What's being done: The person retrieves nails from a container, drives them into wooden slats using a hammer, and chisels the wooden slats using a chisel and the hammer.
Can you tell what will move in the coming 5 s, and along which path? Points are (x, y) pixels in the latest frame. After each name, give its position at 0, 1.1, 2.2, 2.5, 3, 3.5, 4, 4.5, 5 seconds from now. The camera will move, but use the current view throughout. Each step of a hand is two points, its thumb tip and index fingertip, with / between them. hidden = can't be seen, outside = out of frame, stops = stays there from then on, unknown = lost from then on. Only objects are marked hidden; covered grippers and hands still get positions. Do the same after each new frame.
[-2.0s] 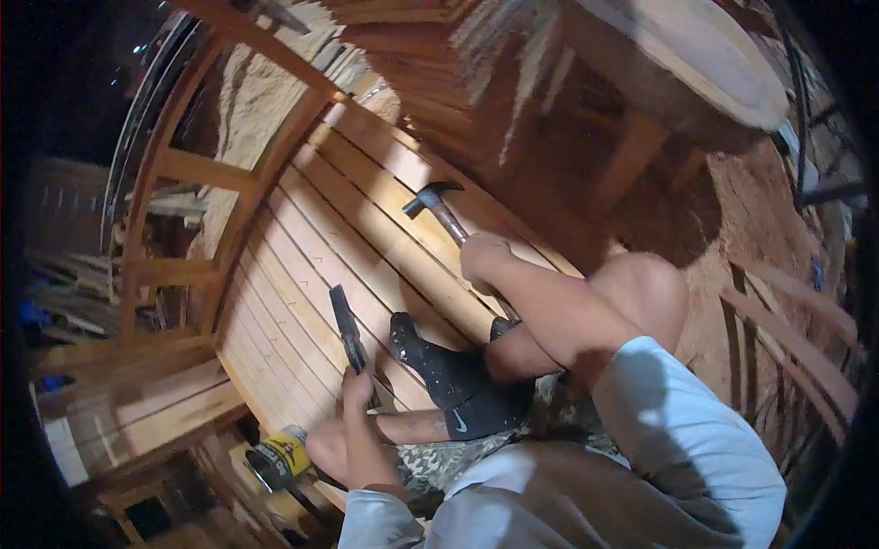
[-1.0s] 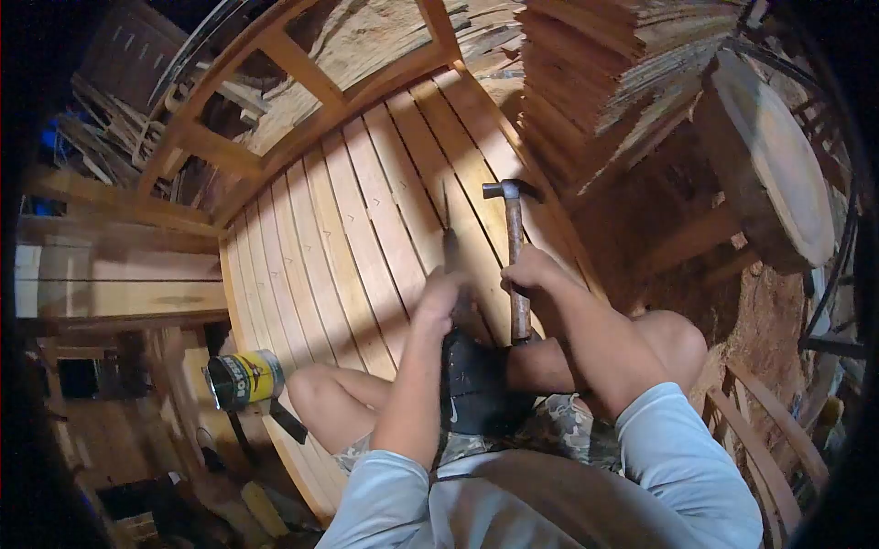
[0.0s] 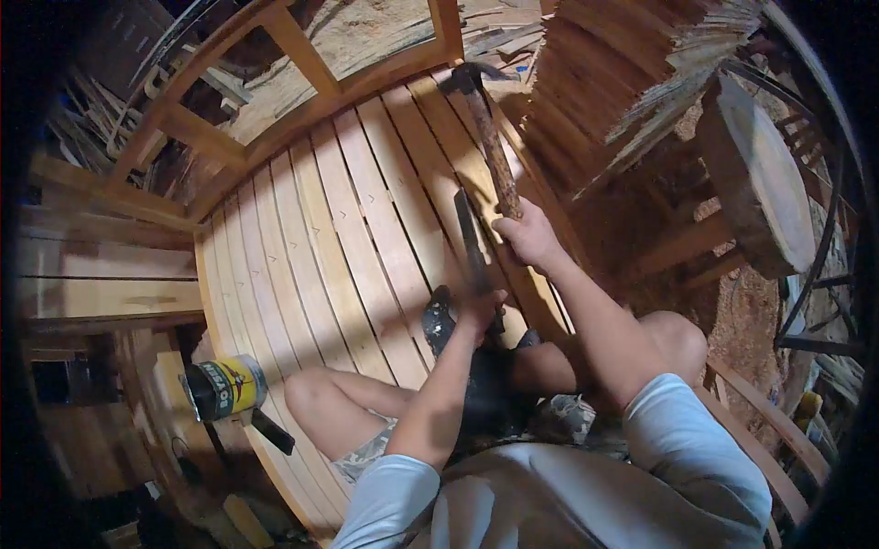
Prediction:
claw hammer with wooden handle: (490, 144) (490, 135) (518, 158) (532, 137) (527, 144) (495, 163) (506, 159) (480, 150) (505, 145)
wood chisel: (474, 254) (469, 273) (489, 249) (519, 228) (518, 215) stops
left hand: (504, 286)/(498, 290) (496, 302)/(497, 295) (507, 297)/(501, 294) (541, 247)/(540, 245) (537, 231)/(542, 233) (533, 232)/(540, 234) stops
right hand: (498, 222)/(500, 210) (490, 191)/(492, 199) (525, 186)/(526, 201) (548, 172)/(552, 188) (546, 183)/(551, 195) (522, 186)/(525, 195) (526, 182)/(533, 194) (513, 180)/(524, 186) (520, 186)/(521, 185)

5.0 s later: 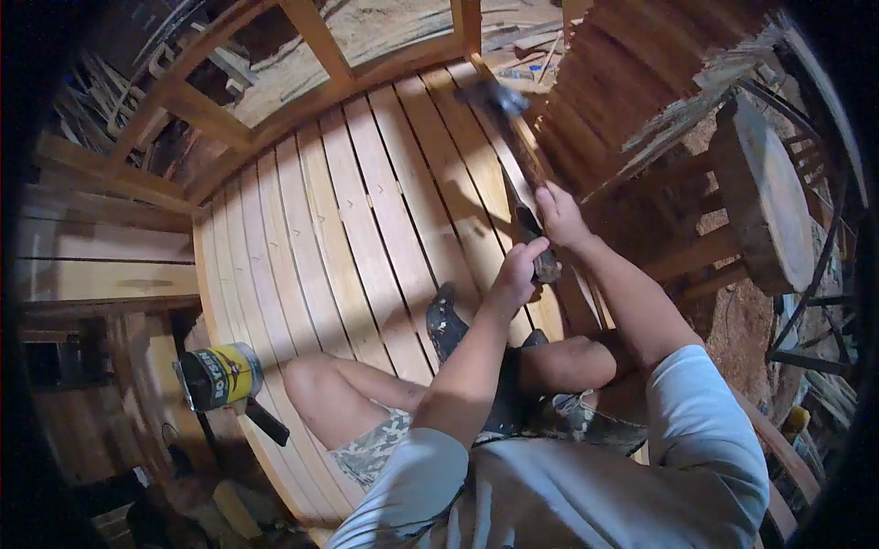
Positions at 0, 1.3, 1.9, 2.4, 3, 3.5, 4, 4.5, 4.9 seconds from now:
claw hammer with wooden handle: (522, 148) (618, 253) (616, 251) (580, 243) (508, 165) (533, 196) stops
wood chisel: (526, 222) (536, 244) (519, 212) (555, 206) (478, 255) (498, 244) stops
left hand: (541, 237)/(549, 245) (544, 230)/(547, 243) (526, 207)/(529, 209) (589, 260)/(576, 259) (500, 294)/(498, 288) (521, 279)/(516, 281) (532, 266)/(523, 267) (526, 268)/(525, 272) (518, 273)/(521, 277)
right hand: (534, 190)/(534, 188) (643, 309)/(639, 298) (643, 310)/(647, 302) (580, 273)/(585, 265) (518, 185)/(522, 193) (542, 218)/(544, 228) stops

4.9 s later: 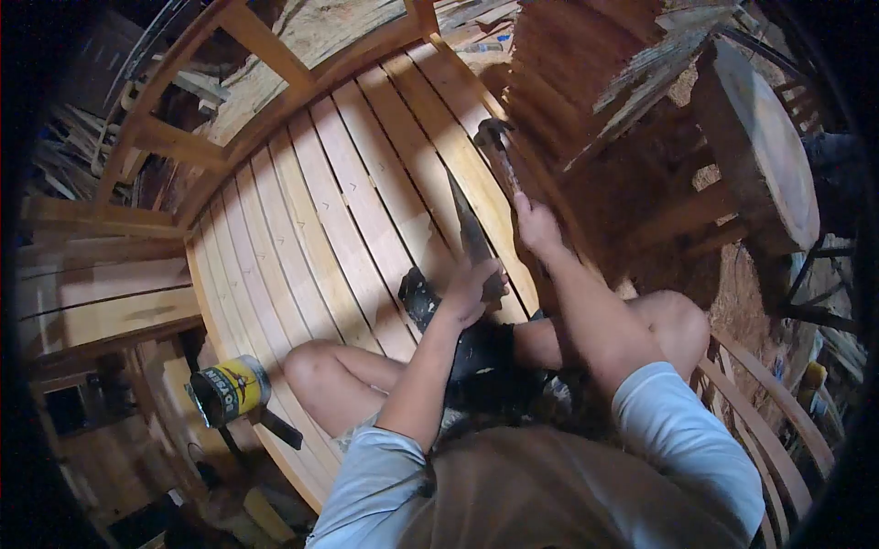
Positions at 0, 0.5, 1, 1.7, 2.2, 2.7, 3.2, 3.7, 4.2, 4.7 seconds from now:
claw hammer with wooden handle: (508, 172) (507, 172) (482, 163) (459, 128) (453, 168) (454, 143) (447, 146) (569, 192) (492, 245) (491, 221)
wood chisel: (472, 235) (473, 236) (467, 238) (467, 230) (467, 229) (463, 230) (467, 234) (472, 261) (393, 286) (438, 247)
left hand: (494, 259)/(499, 263) (507, 266)/(504, 264) (503, 270)/(502, 276) (500, 273)/(489, 267) (502, 277)/(489, 272) (500, 271)/(482, 274) (502, 273)/(485, 267) (513, 291)/(513, 291) (420, 316)/(425, 313) (460, 259)/(458, 258)
right hand: (520, 193)/(523, 206) (513, 196)/(519, 204) (500, 217)/(513, 215) (466, 195)/(475, 194) (479, 189)/(489, 181) (476, 179)/(494, 179) (473, 191)/(491, 191) (528, 282)/(530, 290) (440, 289)/(447, 304) (482, 275)/(487, 283)

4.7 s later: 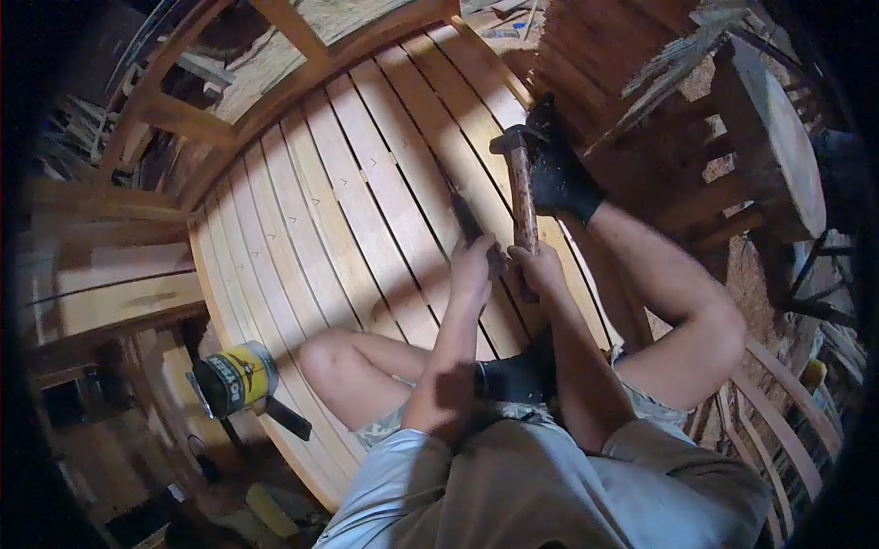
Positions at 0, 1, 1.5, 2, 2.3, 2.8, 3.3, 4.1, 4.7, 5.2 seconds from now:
claw hammer with wooden handle: (522, 199) (520, 197) (517, 197) (448, 91) (438, 126) (435, 121) (441, 151) (477, 180) (479, 187) (479, 189)
wood chisel: (468, 224) (461, 226) (459, 226) (462, 228) (459, 221) (463, 224) (465, 226) (461, 214) (432, 249) (423, 246)
left hand: (491, 236)/(489, 235) (487, 245)/(486, 246) (489, 258)/(486, 248) (485, 253)/(485, 247) (485, 254)/(484, 243) (487, 256)/(484, 242) (488, 254)/(488, 247) (487, 234)/(488, 231) (460, 283)/(456, 288) (446, 286)/(447, 289)
right hand: (513, 253)/(517, 262) (516, 255)/(522, 261) (518, 255)/(522, 258) (459, 165)/(470, 170) (462, 172)/(475, 177) (455, 169)/(469, 171) (461, 182)/(477, 188) (490, 218)/(487, 227) (484, 226)/(490, 239) (486, 245)/(493, 250)

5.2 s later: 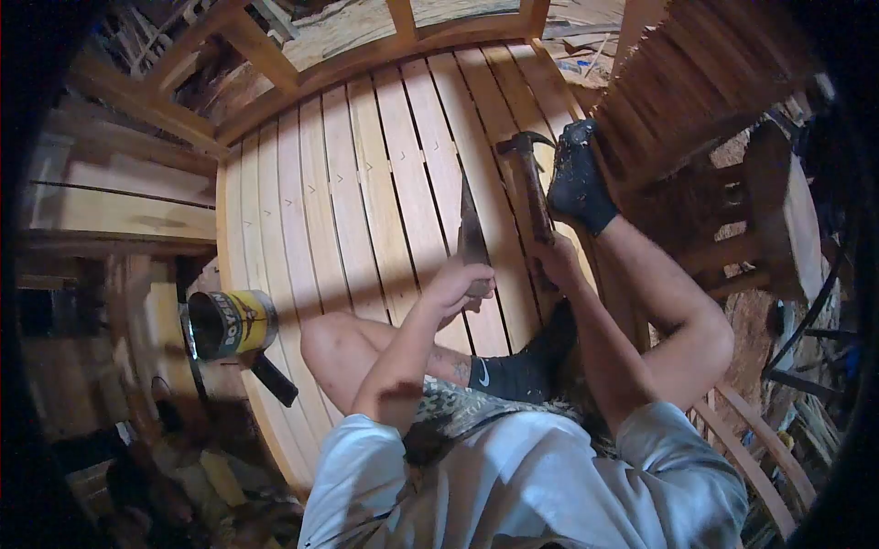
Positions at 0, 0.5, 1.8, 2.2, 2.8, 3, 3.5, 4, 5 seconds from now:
claw hammer with wooden handle: (534, 195) (487, 103) (476, 161) (468, 163) (502, 202) (505, 200) (501, 204) (499, 208) (472, 208)
wood chisel: (471, 233) (468, 235) (469, 233) (472, 237) (435, 238) (399, 236) (396, 230) (408, 241) (408, 241)
yellow and black paint can: (231, 324) (231, 324) (231, 324) (231, 324) (231, 324) (231, 324) (231, 324) (227, 320) (319, 507)
left hand: (492, 272)/(490, 275) (485, 269)/(485, 266) (485, 271)/(487, 269) (491, 275)/(490, 273) (446, 287)/(443, 272) (409, 281)/(410, 261) (412, 282)/(408, 270) (217, 341)/(229, 346) (321, 542)/(320, 543)
right hand: (529, 246)/(532, 253) (496, 170)/(499, 176) (487, 197)/(493, 201) (474, 194)/(491, 207) (493, 248)/(499, 246) (499, 256)/(508, 246) (494, 267)/(499, 268) (493, 274)/(504, 253) (473, 272)/(492, 259)

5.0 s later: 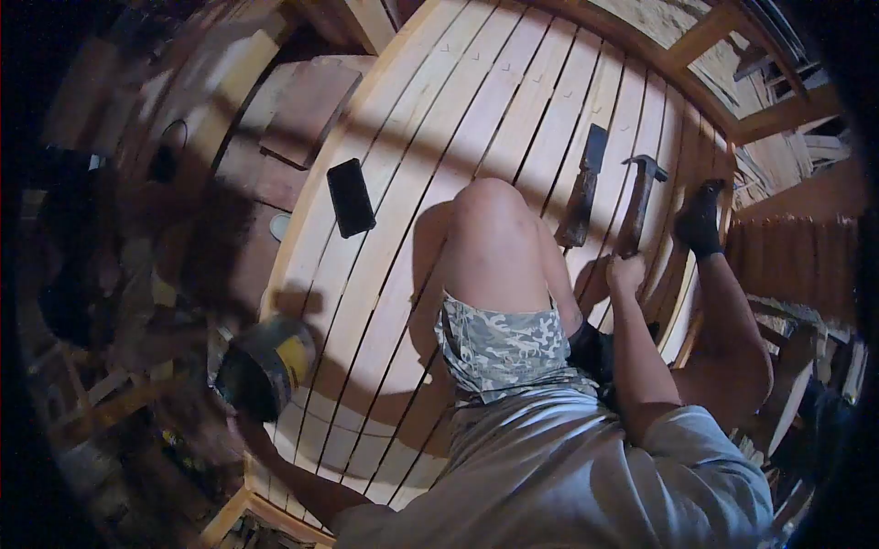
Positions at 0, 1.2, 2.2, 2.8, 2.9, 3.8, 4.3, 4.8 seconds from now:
claw hammer with wooden handle: (636, 209) (638, 215) (638, 215) (638, 215) (638, 215) (644, 214) (566, 84) outside
wood chisel: (584, 188) (594, 183) (543, 180) (556, 186) (556, 180) (394, 96) (416, 86) (431, 88)
left hand: (242, 411)/(240, 410) (342, 296)/(328, 293) (341, 275)/(329, 270) (543, 155)/(526, 143) (575, 175)/(571, 197) (393, 95)/(391, 101) (426, 87)/(420, 90) (439, 95)/(437, 103)
right hand: (613, 254)/(629, 256) (579, 199)/(607, 194) (531, 185)/(539, 184) (568, 198)/(559, 200) (574, 186)/(560, 193) (632, 256)/(646, 250) (556, 126)/(555, 140) (498, 34)/(490, 51)

